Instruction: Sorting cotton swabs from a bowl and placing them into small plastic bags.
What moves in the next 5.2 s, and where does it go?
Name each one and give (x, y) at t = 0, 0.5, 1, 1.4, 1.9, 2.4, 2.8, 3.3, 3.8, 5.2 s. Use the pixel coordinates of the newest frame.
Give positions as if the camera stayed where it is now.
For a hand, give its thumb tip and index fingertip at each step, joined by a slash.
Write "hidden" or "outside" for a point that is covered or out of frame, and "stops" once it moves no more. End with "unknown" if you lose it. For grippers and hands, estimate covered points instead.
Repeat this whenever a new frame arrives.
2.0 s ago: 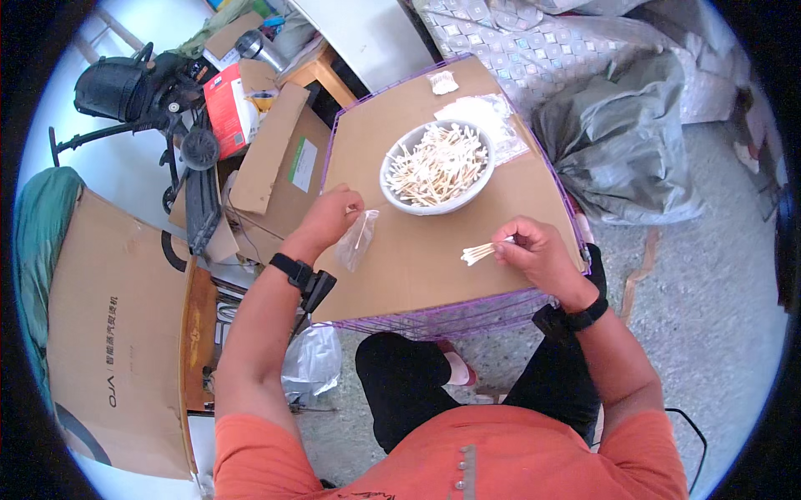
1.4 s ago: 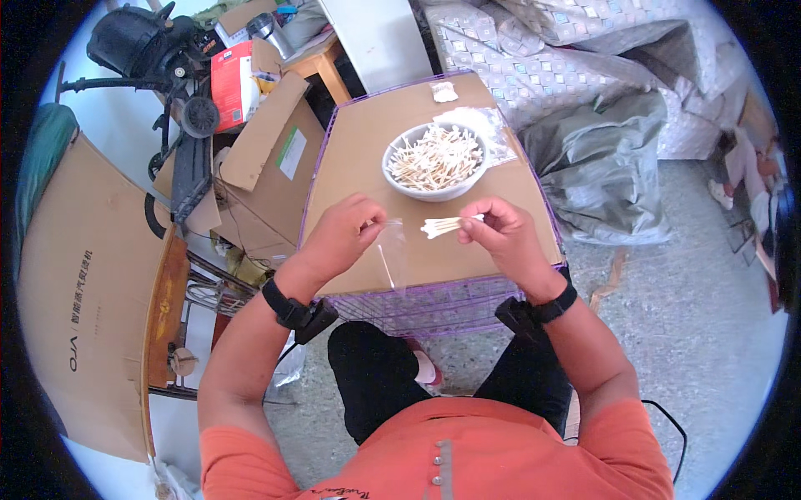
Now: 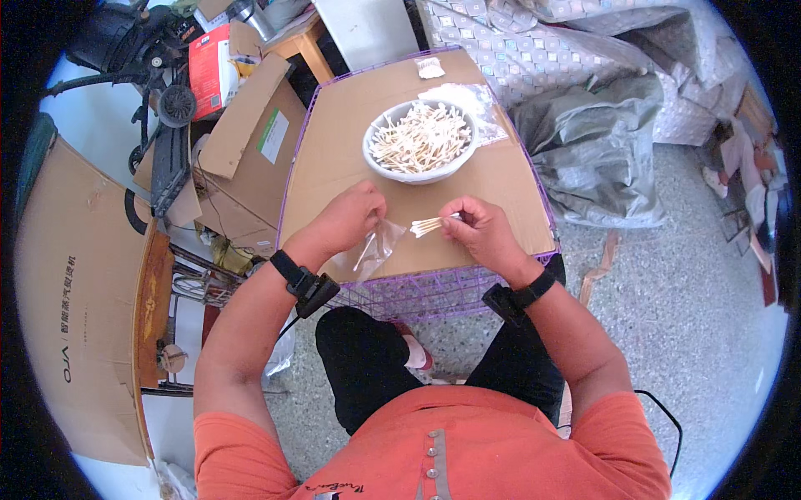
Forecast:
small clear plastic bag: (370, 250) (395, 253) (394, 250) (402, 248) (401, 245) (415, 241) (400, 241) (365, 249) (328, 225) (332, 216)
bunch of cotton swabs: (433, 224) (435, 218) (430, 228) (428, 231) (428, 229) (427, 232) (411, 232) (359, 264) (327, 232) (337, 228)
left hand: (372, 222)/(379, 215) (396, 224)/(396, 217) (397, 218)/(396, 213) (406, 233)/(405, 226) (408, 236)/(405, 230) (419, 227)/(414, 223) (407, 226)/(404, 219) (368, 217)/(364, 216) (339, 192)/(334, 190) unknown
right hand: (443, 222)/(443, 218) (447, 216)/(446, 212) (442, 226)/(441, 224) (440, 230)/(441, 229) (438, 228)/(438, 223) (438, 231)/(436, 226) (427, 226)/(422, 220) (394, 266)/(378, 214) (491, 211)/(486, 197) (484, 217)/(479, 210)

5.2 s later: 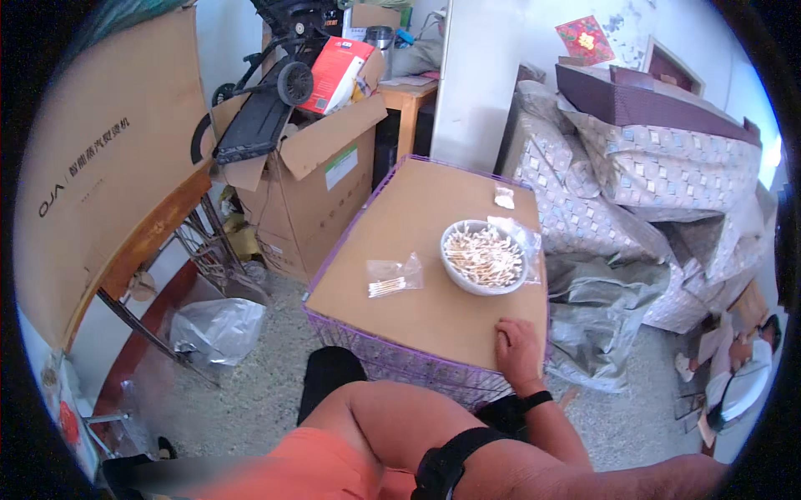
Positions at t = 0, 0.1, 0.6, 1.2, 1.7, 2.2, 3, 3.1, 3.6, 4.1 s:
right hand: (499, 334)/(498, 328) (497, 341)/(496, 335) (502, 337)/(502, 329) (505, 340)/(503, 331) (503, 340)/(504, 330) (500, 337)/(501, 329) (497, 336)/(497, 324) (491, 333)/(487, 315) outside (484, 494)/(490, 470)

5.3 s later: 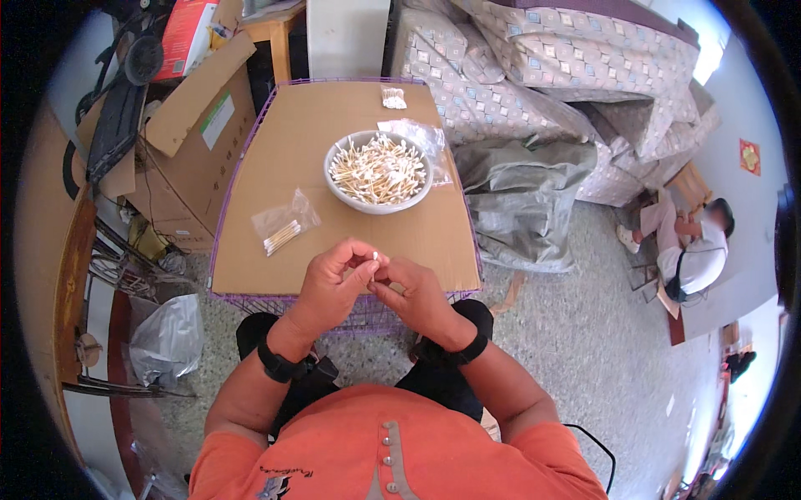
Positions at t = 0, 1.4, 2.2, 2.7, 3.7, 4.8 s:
wooden cotton swab: (374, 260) (321, 132) (408, 226) (395, 199) (339, 175) (340, 169)
wooden cotton swab: hidden hidden hidden (415, 143) (376, 162) (368, 167)
left hand: (374, 264)/(377, 259) (320, 125)/(334, 139) (405, 224)/(405, 219) (391, 203)/(390, 200) (355, 172)/(357, 163) (357, 167)/(357, 162)
right hand: (373, 288)/(374, 278) (389, 150)/(390, 143) (395, 169)/(392, 160) (422, 142)/(420, 139) (389, 158)/(390, 155) (372, 173)/(374, 169)

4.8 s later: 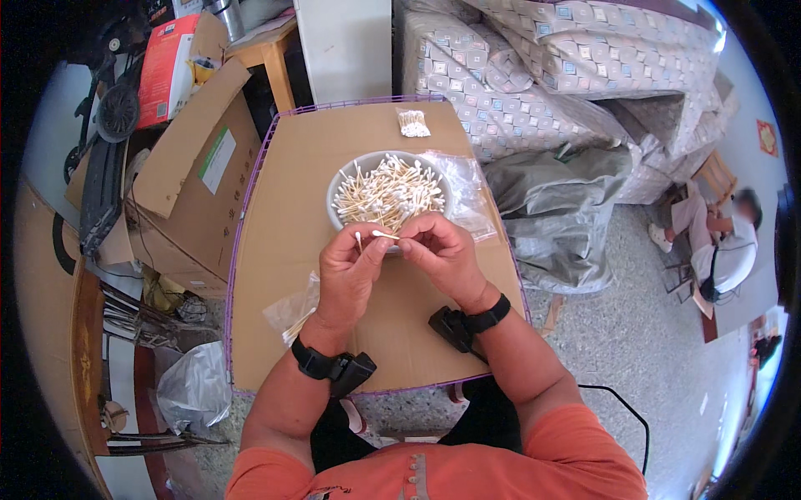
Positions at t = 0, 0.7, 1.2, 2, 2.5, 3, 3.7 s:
wooden cotton swab: (360, 245) (382, 244) (365, 253) (403, 253) (398, 250) (353, 232) (353, 236)
wooden cotton swab: (396, 237) (396, 255) (399, 234) (406, 252) (401, 250) (355, 230) (356, 236)
left hand: (382, 241)/(382, 233) (389, 239)/(403, 251) (352, 223)/(385, 232) (414, 253)/(430, 257) (414, 248)/(424, 256) (367, 225)/(388, 227) (382, 232)/(383, 219)
right hand: (402, 244)/(404, 238) (407, 242)/(403, 230) (423, 227)/(422, 223) (421, 220)/(413, 206) (414, 223)/(407, 213) (430, 215)/(429, 206) (432, 215)/(436, 206)

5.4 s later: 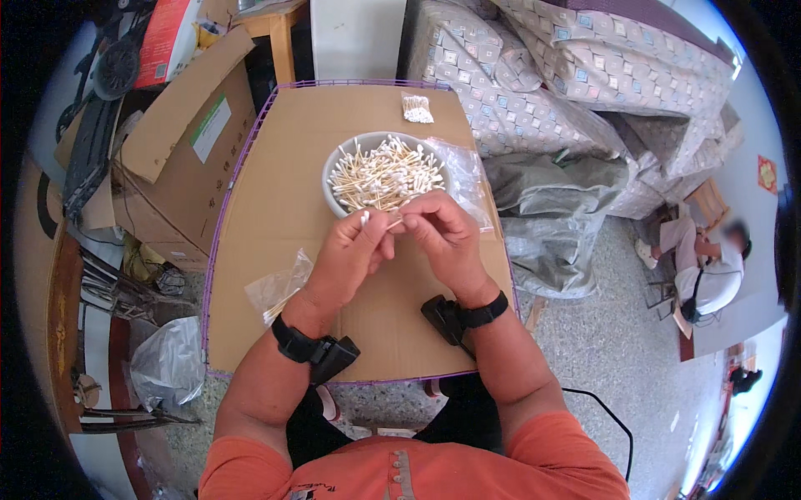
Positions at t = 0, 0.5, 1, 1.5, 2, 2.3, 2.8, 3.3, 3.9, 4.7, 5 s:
wooden cotton swab: (364, 222) (337, 214) (338, 216) (369, 231) (372, 227) (377, 228) (367, 223) (363, 220) (363, 221) (353, 217) (349, 215)
wooden cotton swab: (367, 221) (339, 213) (341, 215) (373, 229) (375, 224) hidden hidden hidden hidden hidden hidden
wooden cotton swab: (394, 224) (389, 204) (394, 205) (418, 213) (406, 222) (394, 237) (373, 221) (369, 218) (369, 218) (359, 214) (355, 213)
left hand: (383, 219)/(397, 232) (364, 207)/(374, 202) (363, 208)/(375, 204) (396, 231)/(402, 232) (390, 225)/(406, 236) (390, 225)/(404, 239) (387, 222)/(406, 225) (379, 216)/(400, 222) (380, 217)/(401, 223) unknown
right hand: (405, 221)/(406, 211) (417, 207)/(419, 203) (416, 209)/(420, 202) (422, 209)/(426, 194) (415, 217)/(418, 202) (408, 223)/(403, 216) (415, 210)/(411, 203) (408, 215)/(408, 201) (406, 220)/(404, 208) (395, 229)/(396, 212) (397, 225)/(398, 204)

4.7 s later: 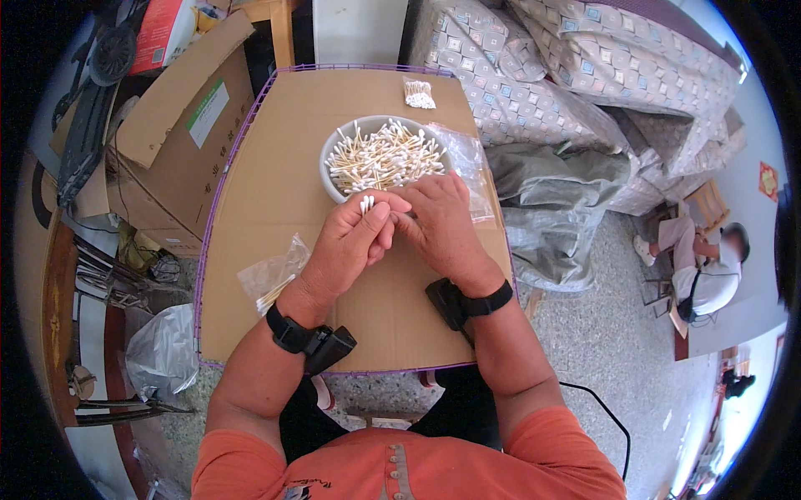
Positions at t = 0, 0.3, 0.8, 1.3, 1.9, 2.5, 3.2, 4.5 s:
wooden cotton swab: (351, 201) (347, 199) (335, 195) (337, 193) (373, 196) (384, 204) (402, 217) (379, 424)
wooden cotton swab: (358, 198) (354, 197) (340, 193) (342, 191) hidden hidden hidden hidden
wooden cotton swab: hidden hidden hidden hidden (410, 180) (428, 188) (459, 202) (395, 435)
right hand: (395, 214)/(396, 197) (397, 211)/(399, 189) (404, 201)/(408, 174) (427, 187)/(431, 150) (433, 195)/(425, 158) (267, 241)/(281, 165) unknown

